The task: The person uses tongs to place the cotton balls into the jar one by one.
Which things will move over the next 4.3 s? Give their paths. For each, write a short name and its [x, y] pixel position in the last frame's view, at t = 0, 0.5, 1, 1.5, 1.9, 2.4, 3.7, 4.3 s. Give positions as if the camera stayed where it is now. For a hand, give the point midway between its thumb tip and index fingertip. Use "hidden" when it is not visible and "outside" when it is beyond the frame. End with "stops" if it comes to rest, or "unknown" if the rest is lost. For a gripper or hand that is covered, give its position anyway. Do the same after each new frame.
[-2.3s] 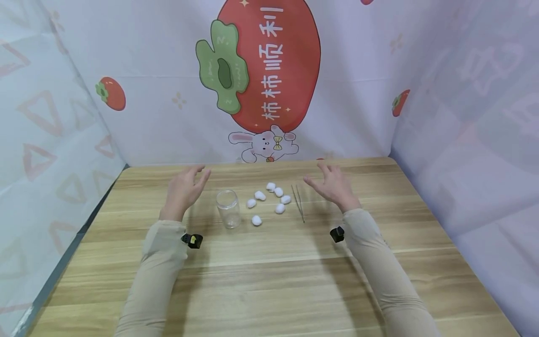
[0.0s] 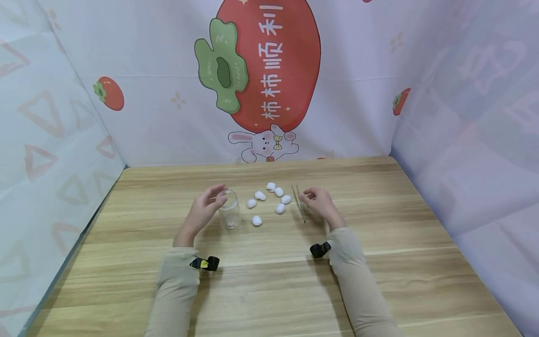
left hand: [224, 192] [231, 200] [233, 204] [232, 207] stops
right hand: [303, 195] [303, 200] [300, 204] stops

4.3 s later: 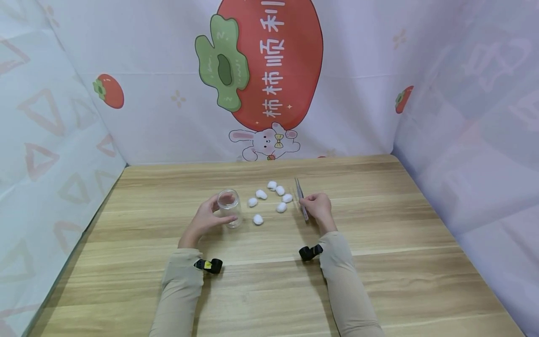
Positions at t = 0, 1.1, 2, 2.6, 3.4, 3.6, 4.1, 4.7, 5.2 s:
metal tweezers: [302, 199] [302, 201] [295, 200] [291, 199] [287, 206] [285, 208] [282, 213] [282, 217] [279, 219]
right hand: [302, 203] [301, 203] [295, 204] [293, 205] [290, 212] [289, 214] [286, 218] [284, 223] [282, 225]

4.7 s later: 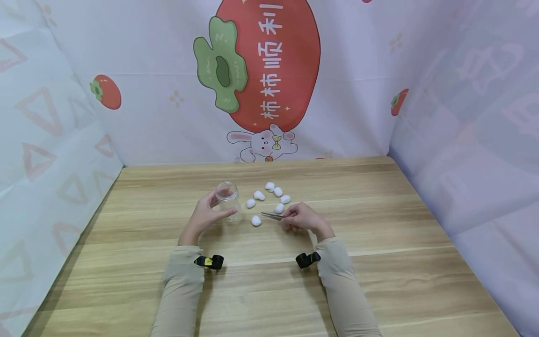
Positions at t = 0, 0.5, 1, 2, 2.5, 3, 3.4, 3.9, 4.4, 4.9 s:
metal tweezers: [280, 217] [277, 220] [275, 222] [274, 224] [276, 221] [277, 219] [280, 213] [281, 212] [278, 208] [278, 205]
white cotton ball: [256, 220] [256, 220] [256, 220] [256, 221] [257, 218] [258, 216] [260, 209] [262, 206] [258, 201] [258, 199]
right hand: [282, 223] [280, 226] [278, 227] [278, 229] [279, 227] [281, 224] [284, 220] [286, 218] [283, 214] [283, 212]

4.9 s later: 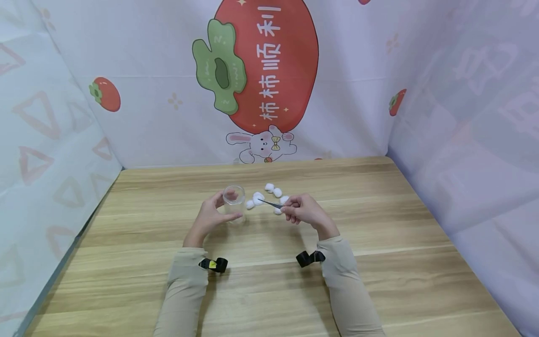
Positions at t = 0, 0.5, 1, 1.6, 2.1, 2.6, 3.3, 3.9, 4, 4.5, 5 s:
metal tweezers: [278, 206] [278, 204] [277, 203] [275, 200] [272, 201] [270, 200] [264, 201] stops
white cotton ball: [258, 199] [257, 198] [256, 195] [253, 194] [250, 193] [248, 193] [242, 194] [241, 195] [241, 195] [240, 196] [242, 200]
right hand: [282, 212] [283, 211] [282, 209] [281, 208] [277, 208] [275, 207] [270, 208] stops

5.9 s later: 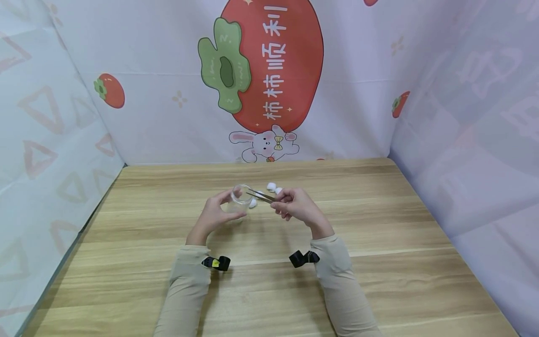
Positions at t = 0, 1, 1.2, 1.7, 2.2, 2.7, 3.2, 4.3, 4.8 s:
metal tweezers: [268, 198] [276, 196] [277, 196] [278, 198] [282, 200] [285, 201] [288, 201] [301, 202] [300, 205]
right hand: [273, 207] [280, 205] [281, 205] [281, 205] [285, 207] [288, 208] [292, 209] [305, 210] [304, 211]

